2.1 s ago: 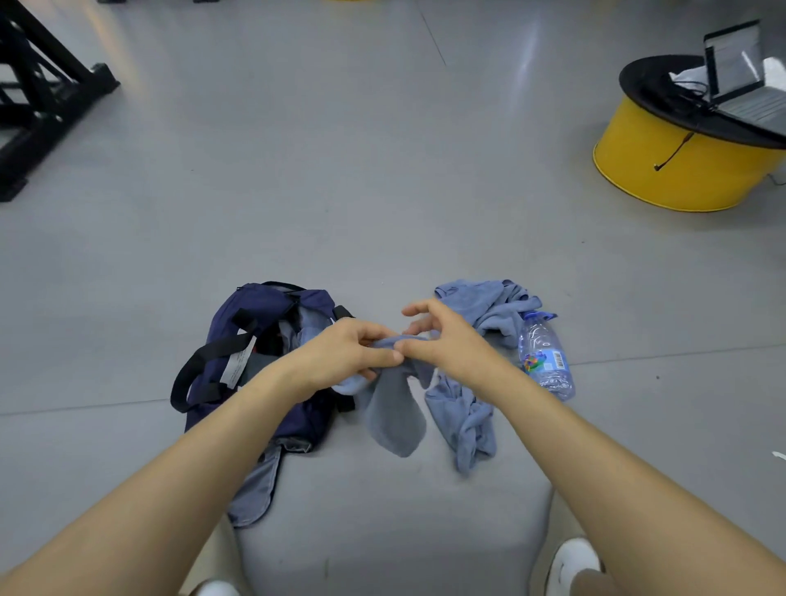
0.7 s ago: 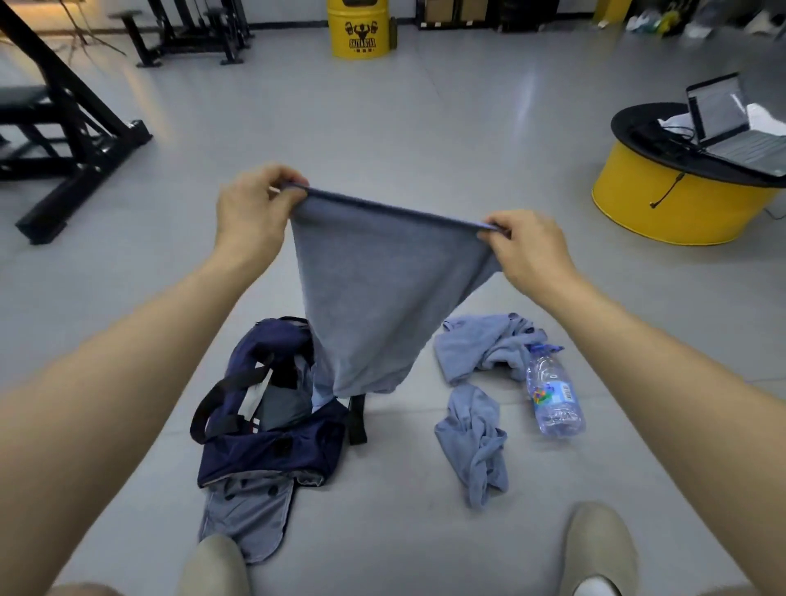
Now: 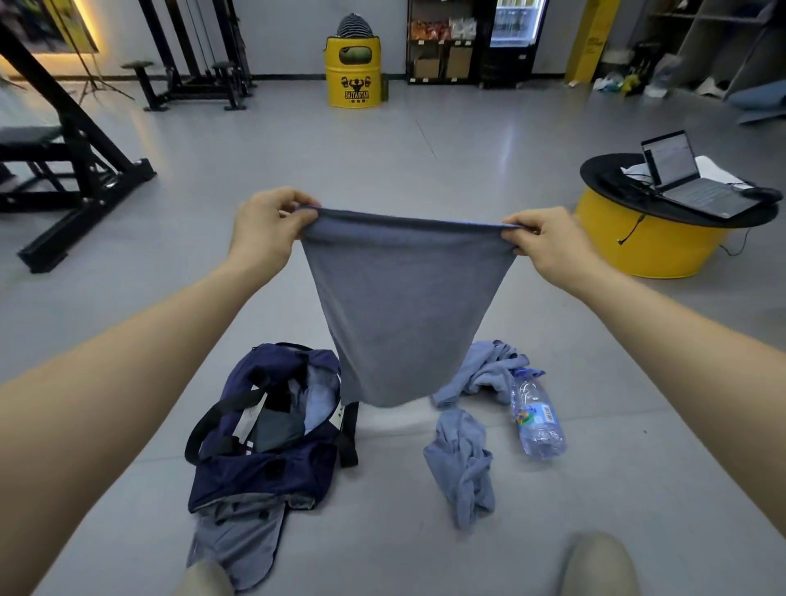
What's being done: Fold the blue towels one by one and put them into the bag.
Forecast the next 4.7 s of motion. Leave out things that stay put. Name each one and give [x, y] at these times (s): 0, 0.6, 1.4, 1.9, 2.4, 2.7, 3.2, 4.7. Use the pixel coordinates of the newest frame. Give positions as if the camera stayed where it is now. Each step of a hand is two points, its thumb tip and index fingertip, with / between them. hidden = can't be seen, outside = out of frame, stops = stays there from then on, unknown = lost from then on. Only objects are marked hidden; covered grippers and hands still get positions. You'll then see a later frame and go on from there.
blue towel: [403, 297] [411, 301] [398, 537] [392, 478] [391, 473] [394, 471] [412, 473] [400, 454]
left hand: [310, 215]/[321, 211] [314, 215]/[323, 210] outside [358, 433]/[360, 436] [356, 424]/[352, 408] [368, 458]/[376, 443] [399, 520]/[403, 493] [334, 501]/[352, 477]
right hand: [503, 232]/[490, 233] [513, 228]/[506, 222] outside [434, 432]/[431, 430] [421, 438]/[422, 416] [409, 468]/[413, 449] [432, 480]/[435, 452] [451, 498]/[439, 479]

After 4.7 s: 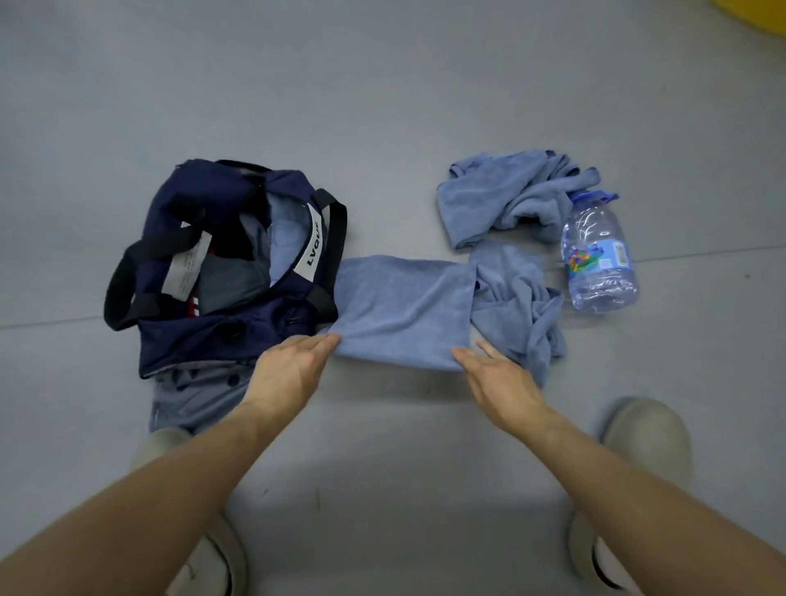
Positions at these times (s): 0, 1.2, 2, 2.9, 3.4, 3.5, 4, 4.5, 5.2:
blue towel: [399, 312] [406, 233] [426, 216] [397, 281] [396, 281] [398, 323] [401, 416] [406, 384] [416, 359]
left hand: [309, 371]/[332, 343] outside/[55, 27] [71, 94]/[34, 73] [200, 202]/[196, 210] [276, 312]/[286, 309] [296, 384]/[300, 384] [316, 454]/[313, 460] [334, 370]/[335, 334] [398, 363]/[407, 331]
right hand: [469, 366]/[454, 342] [747, 4]/[674, 68] outside/[707, 58] [581, 178]/[554, 182] [514, 312]/[500, 299] [505, 376]/[490, 362] [481, 461]/[473, 453] [461, 360]/[463, 335] [417, 415]/[435, 381]

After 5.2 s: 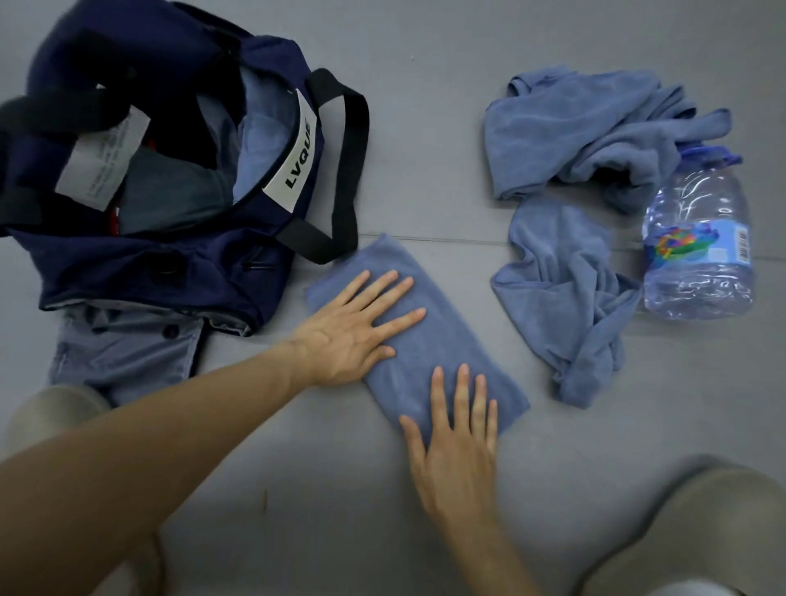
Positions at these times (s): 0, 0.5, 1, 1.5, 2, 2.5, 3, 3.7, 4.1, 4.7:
blue towel: [420, 342] [412, 333] [397, 301] [398, 303] [399, 297] stops
left hand: [395, 344]/[414, 303] [408, 297]/[415, 261] [361, 388]/[367, 364] [346, 395]/[355, 378] [338, 367]/[356, 351] [351, 362]/[355, 352] [357, 339]/[352, 317] [348, 368]/[380, 343] [361, 377]/[370, 328] [358, 337]/[361, 321]
right hand: [410, 417]/[441, 374] [383, 432]/[386, 400] [407, 400]/[403, 352] [405, 409]/[406, 359] [408, 403]/[405, 360] [399, 394]/[408, 374] [430, 350]/[437, 360] [435, 354]/[429, 314] [405, 385]/[409, 333] [400, 375]/[407, 330]

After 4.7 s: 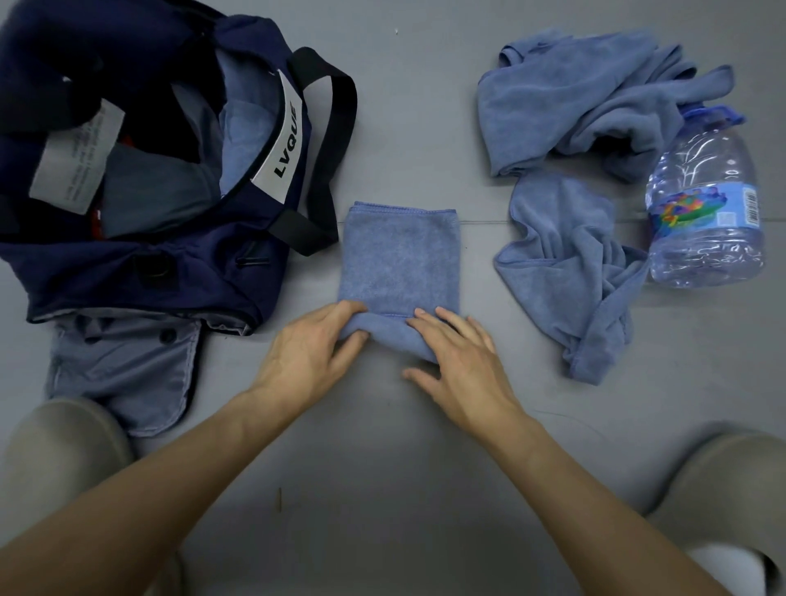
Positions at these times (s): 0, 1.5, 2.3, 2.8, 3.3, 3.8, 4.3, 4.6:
blue towel: [399, 283] [392, 287] [391, 304] [390, 302] [366, 316] [253, 180] [169, 82] [205, 127]
left hand: [362, 329]/[363, 313] [362, 347]/[385, 299] [365, 294]/[361, 271] [378, 320]/[382, 278] [356, 307]/[318, 268] [270, 131]/[236, 69] [163, 60]/outside [207, 114]/[204, 62]
right hand: [407, 365]/[411, 318] [420, 340]/[416, 295] [410, 296]/[431, 283] [407, 294]/[403, 259] [375, 332]/[389, 283] [242, 205]/[294, 129] [170, 89]/[168, 23] [267, 108]/[269, 82]

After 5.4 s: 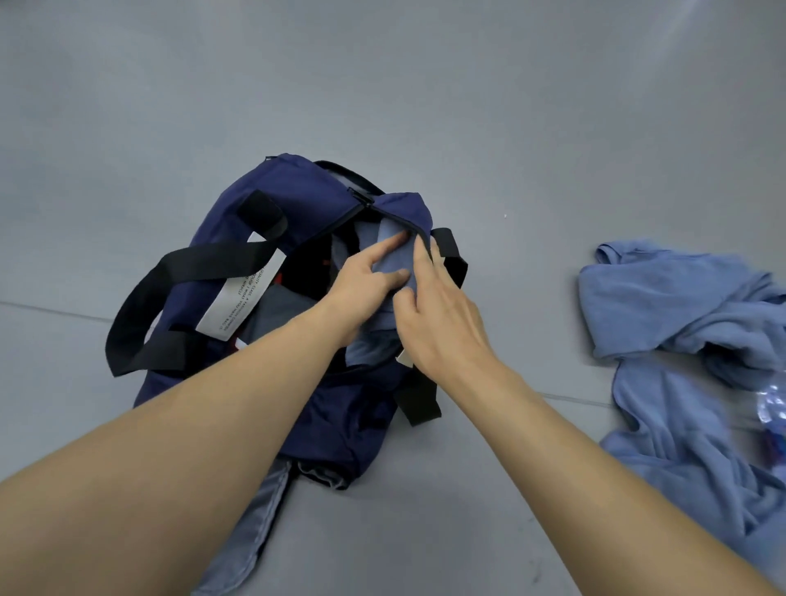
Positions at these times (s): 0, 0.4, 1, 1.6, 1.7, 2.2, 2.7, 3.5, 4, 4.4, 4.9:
blue towel: [386, 295] [385, 275] [412, 295] stops
blue towel: [688, 455] [688, 455] [688, 455] [688, 455] [683, 460] [669, 464] outside hidden hidden hidden hidden
left hand: [408, 274]/[408, 234] [395, 296]/[395, 248] [429, 273]/[429, 237] [658, 457]/[647, 400] [653, 471]/[643, 414] [617, 472]/[625, 420] unknown
right hand: [410, 289]/[420, 232] [397, 306]/[402, 248] [524, 369]/[523, 311] [680, 534]/[700, 464] [673, 535]/[698, 465] [650, 492]/[635, 451] unknown

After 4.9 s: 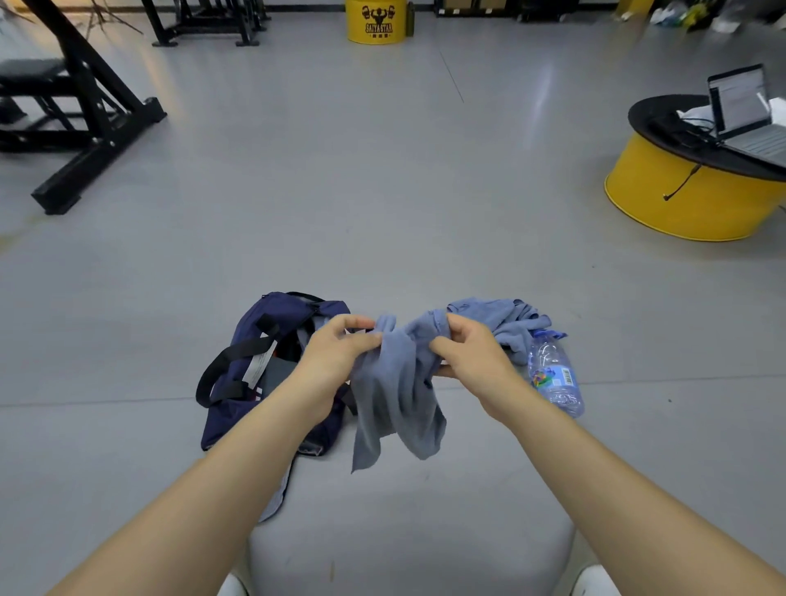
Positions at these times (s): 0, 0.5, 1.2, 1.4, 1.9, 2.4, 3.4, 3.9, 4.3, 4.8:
blue towel: [398, 387] [409, 370] [420, 401] [420, 390] [421, 373] [423, 364] [423, 470] stops
left hand: [378, 336]/[374, 327] [322, 321]/[328, 317] [336, 356]/[339, 343] [324, 355]/[335, 337] [320, 344]/[328, 336] [346, 320]/[348, 317] [353, 539]/[355, 538] [389, 427]/[396, 406] [376, 435]/[377, 421] [372, 433]/[367, 428]
right hand: [439, 349]/[421, 341] [508, 323]/[493, 332] [504, 347]/[499, 346] [511, 350]/[504, 348] [517, 339]/[524, 358] [504, 313]/[505, 318] [487, 543]/[495, 558] [450, 431]/[452, 408] [452, 438]/[452, 417] [467, 438]/[467, 435]

